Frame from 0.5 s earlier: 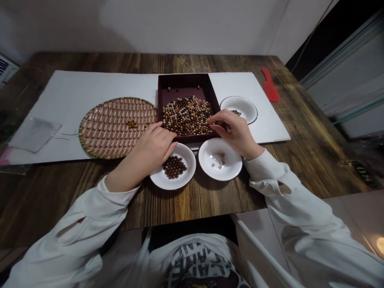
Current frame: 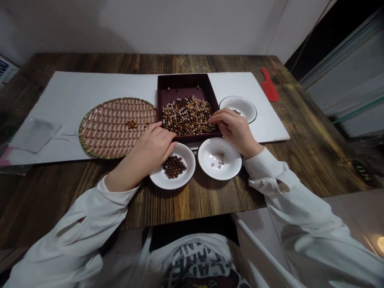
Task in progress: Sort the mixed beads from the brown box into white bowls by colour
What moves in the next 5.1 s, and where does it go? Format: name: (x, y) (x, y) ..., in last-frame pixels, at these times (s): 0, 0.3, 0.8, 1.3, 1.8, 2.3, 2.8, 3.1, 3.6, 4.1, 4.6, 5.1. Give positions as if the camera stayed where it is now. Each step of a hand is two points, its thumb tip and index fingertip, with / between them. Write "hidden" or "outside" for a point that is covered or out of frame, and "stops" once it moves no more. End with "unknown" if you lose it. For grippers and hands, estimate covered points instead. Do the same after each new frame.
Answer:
right hand: (221, 121)/(209, 124) (222, 119)/(208, 121) (222, 118)/(209, 120) (226, 116)/(212, 117) (228, 115)/(217, 114) (227, 111)/(219, 107) (222, 112)/(216, 112) (223, 112)/(217, 111) (232, 114)/(221, 110) (232, 113)/(221, 110) (230, 112)/(220, 113) (229, 114)/(217, 115)

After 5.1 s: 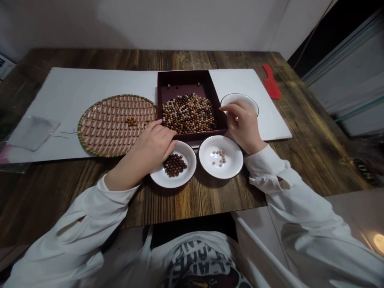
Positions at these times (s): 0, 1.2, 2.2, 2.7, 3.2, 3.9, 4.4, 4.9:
right hand: (230, 112)/(218, 113) (207, 131)/(210, 135) (205, 136)/(206, 135) (206, 134)/(211, 139) (207, 131)/(208, 136) (219, 122)/(205, 118) (222, 122)/(207, 118) (217, 124)/(205, 122)

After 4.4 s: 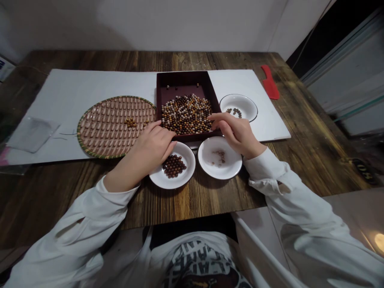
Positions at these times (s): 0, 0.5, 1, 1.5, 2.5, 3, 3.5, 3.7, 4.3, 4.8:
right hand: (220, 123)/(206, 119) (216, 125)/(204, 123) (204, 134)/(208, 138) (203, 135)/(209, 138) (219, 121)/(210, 130) (225, 117)/(213, 107) (220, 117)/(213, 110) (217, 125)/(209, 119) (217, 121)/(209, 118) (215, 127)/(204, 127)

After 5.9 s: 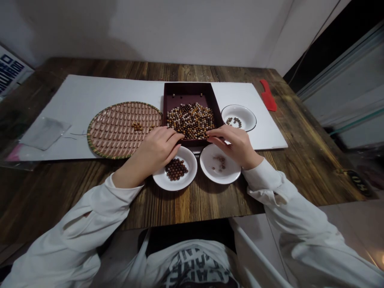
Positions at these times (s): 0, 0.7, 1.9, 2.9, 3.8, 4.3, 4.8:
left hand: (181, 146)/(183, 137) (190, 159)/(195, 156) (194, 164)/(194, 163) (138, 115)/(138, 115) (134, 117)/(135, 116) stops
right hand: (210, 139)/(206, 136) (196, 163)/(196, 154) (193, 176)/(185, 153) (193, 166)/(184, 158) (194, 166)/(184, 159) stops

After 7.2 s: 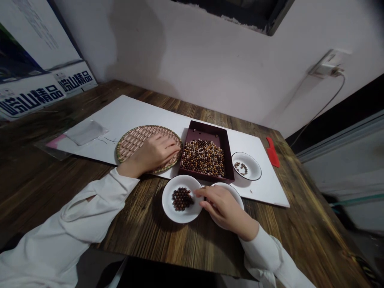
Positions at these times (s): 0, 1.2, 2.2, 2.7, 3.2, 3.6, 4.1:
brown box of mixed beads: (206, 150) (206, 150) (209, 145) (210, 144) stops
left hand: (176, 152)/(178, 149) (187, 166)/(187, 164) (184, 169)/(188, 169) (185, 171)/(186, 172) (186, 173)/(186, 174) (187, 179)/(185, 176) (187, 179)/(183, 175)

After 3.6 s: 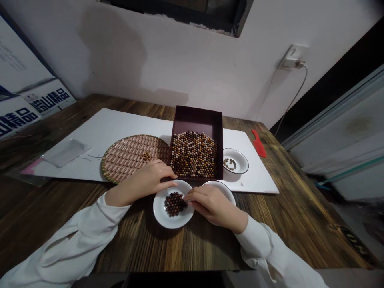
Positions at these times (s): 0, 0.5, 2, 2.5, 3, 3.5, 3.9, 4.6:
brown box of mixed beads: (196, 143) (196, 144) (196, 144) (195, 144) (195, 144) (195, 145) (195, 148) (193, 153)
right hand: (190, 203)/(183, 202) (190, 201)/(185, 200) (193, 186)/(193, 174) (195, 185)/(196, 176) (199, 181)/(198, 180) (201, 181)/(198, 179) (203, 180)/(195, 174) (207, 177)/(199, 174)

